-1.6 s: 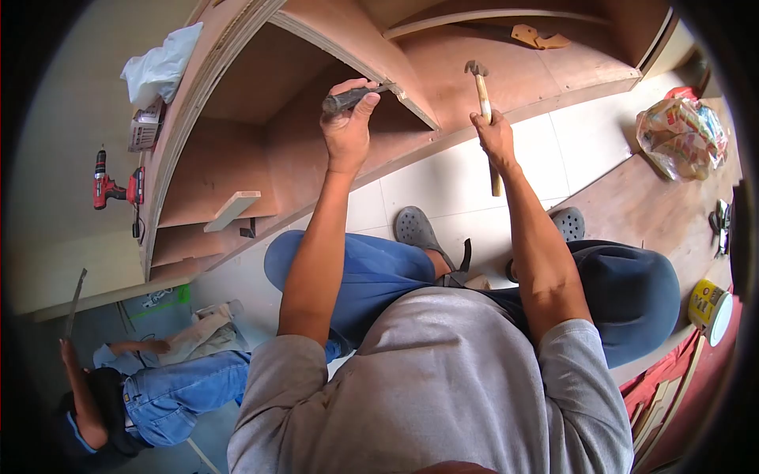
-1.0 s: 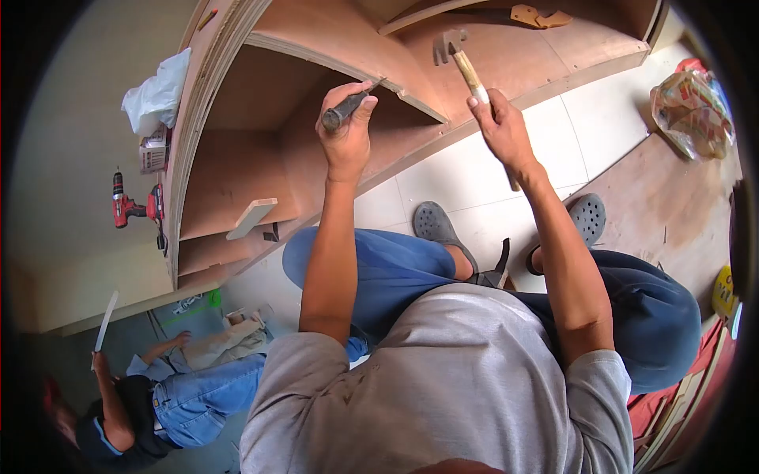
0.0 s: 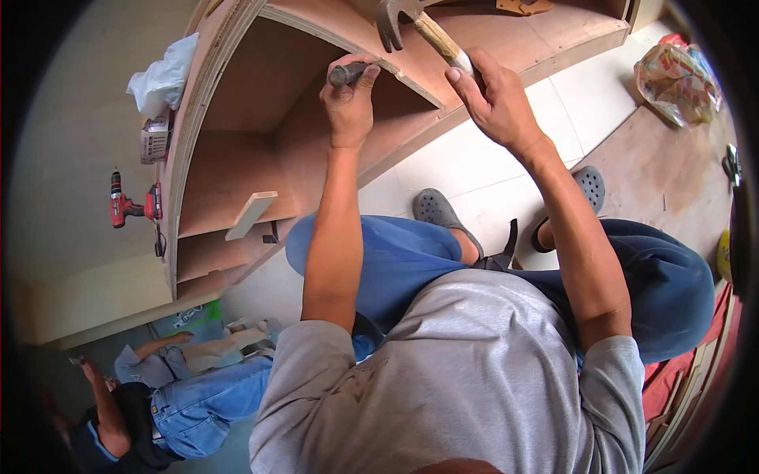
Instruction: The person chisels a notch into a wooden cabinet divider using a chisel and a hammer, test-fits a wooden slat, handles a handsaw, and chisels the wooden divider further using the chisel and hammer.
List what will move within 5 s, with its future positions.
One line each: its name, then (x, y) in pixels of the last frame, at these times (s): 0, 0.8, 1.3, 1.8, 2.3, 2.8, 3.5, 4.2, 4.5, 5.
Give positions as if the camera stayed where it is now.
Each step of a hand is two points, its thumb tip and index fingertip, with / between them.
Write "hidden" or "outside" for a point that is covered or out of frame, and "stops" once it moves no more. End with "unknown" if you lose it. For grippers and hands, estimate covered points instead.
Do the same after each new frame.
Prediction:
claw hammer with wooden handle: (461, 63) (408, 89) (400, 97) (390, 94) (373, 107) (368, 108) (361, 132) (384, 110) (394, 94) (392, 99)
chisel with black handle: (351, 72) (363, 63) (365, 67) (363, 66) (363, 69) (368, 85) (361, 83) (361, 74) (364, 71) (357, 71)
left hand: (376, 67)/(364, 59) (385, 61)/(377, 52) (387, 65)/(376, 57) (388, 65)/(374, 56) (386, 64)/(372, 56) (389, 81)/(372, 73) (384, 76)/(365, 69) (380, 66)/(366, 57) (386, 67)/(373, 58) (379, 68)/(367, 60)
right hand: (449, 72)/(468, 78) (414, 105)/(428, 82) (405, 113)/(431, 105) (413, 116)/(419, 100) (399, 124)/(404, 106) (379, 126)/(399, 104) (374, 152)/(391, 121) (397, 131)/(416, 118) (406, 117)/(421, 106) (406, 120)/(426, 111)

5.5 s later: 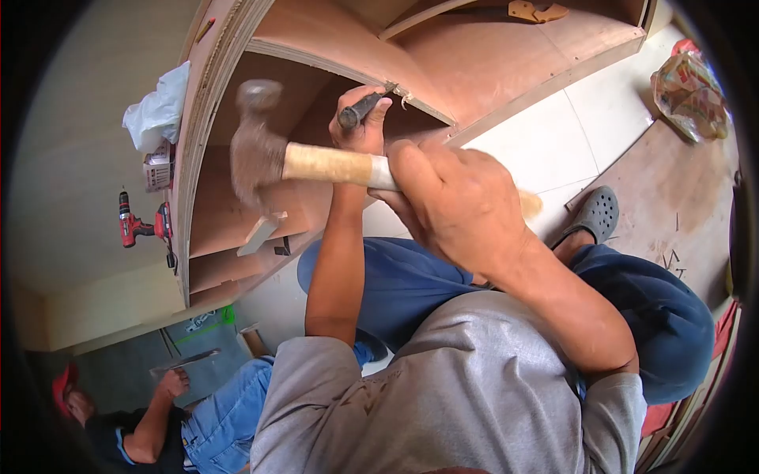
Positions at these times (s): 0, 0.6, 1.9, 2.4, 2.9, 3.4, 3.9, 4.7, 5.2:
claw hammer with wooden handle: (375, 172) (394, 149) (407, 135) (359, 193) (372, 180) (378, 171) (395, 146) (394, 144) (380, 162)
chisel with black handle: (364, 107) (364, 102) (374, 99) (369, 128) (363, 116) (363, 112) stops
left hand: (389, 102)/(372, 91) (389, 98)/(376, 89) (393, 97)/(380, 89) (398, 119)/(381, 109) (388, 109)/(368, 100) (388, 104)/(372, 95) stops
right hand: (396, 180)/(423, 168) (421, 171)/(431, 156) (419, 149)/(439, 143) (372, 214)/(389, 193) (379, 201)/(404, 185) (407, 183)/(419, 171) (411, 163)/(424, 153) (424, 164)/(429, 155) (407, 174)/(413, 164)

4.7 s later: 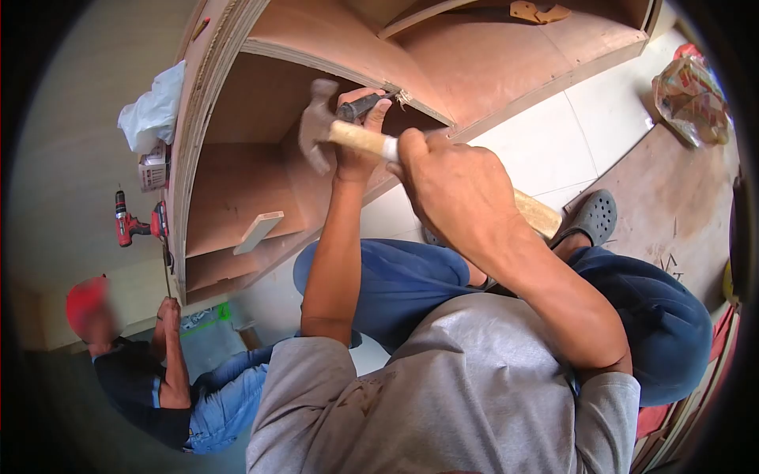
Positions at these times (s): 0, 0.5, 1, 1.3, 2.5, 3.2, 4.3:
claw hammer with wooden handle: (393, 148) (378, 167) (393, 148) (368, 192) (387, 180) (385, 178) (391, 156)
chisel with black handle: (363, 104) (364, 109) (366, 107) (399, 137) (366, 112) stops
left hand: (387, 104)/(375, 96) (387, 104)/(373, 96) (390, 106)/(378, 96) (413, 134)/(410, 114) (390, 106)/(378, 93) stops
right hand: (423, 169)/(428, 159) (405, 179)/(412, 169) (423, 168)/(429, 159) (390, 206)/(401, 188) (410, 189)/(425, 176) (412, 185)/(421, 176) (411, 173)/(417, 165)

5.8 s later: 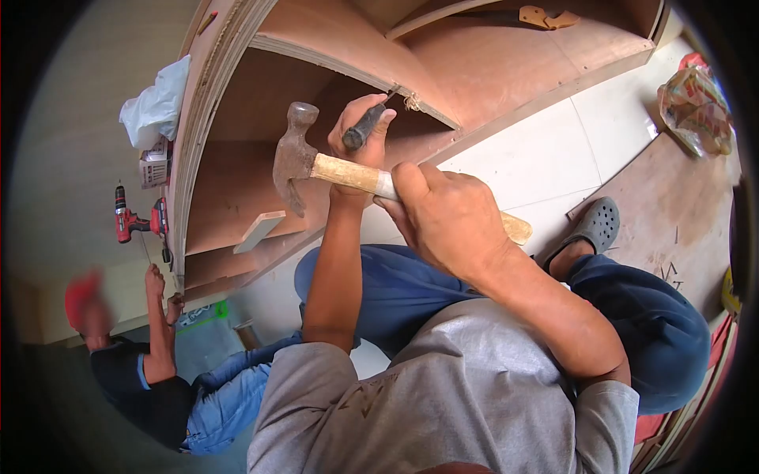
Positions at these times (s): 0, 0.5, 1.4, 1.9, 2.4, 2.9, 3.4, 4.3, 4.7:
claw hammer with wooden handle: (385, 184) (384, 181) (404, 170) (393, 194) (417, 159) (402, 179) (407, 169) (384, 181) (385, 177)
chisel with black handle: (369, 120) (382, 125) (383, 126) (377, 122) (380, 114) (375, 126) (367, 119) (361, 118) (374, 122)
right hand: (392, 203)/(417, 195) (392, 196)/(419, 184) (410, 185)/(434, 176) (397, 202)/(423, 191) (416, 183)/(441, 174) (403, 196)/(428, 187) (418, 185)/(439, 179) (399, 195)/(416, 189) (392, 195)/(422, 188)

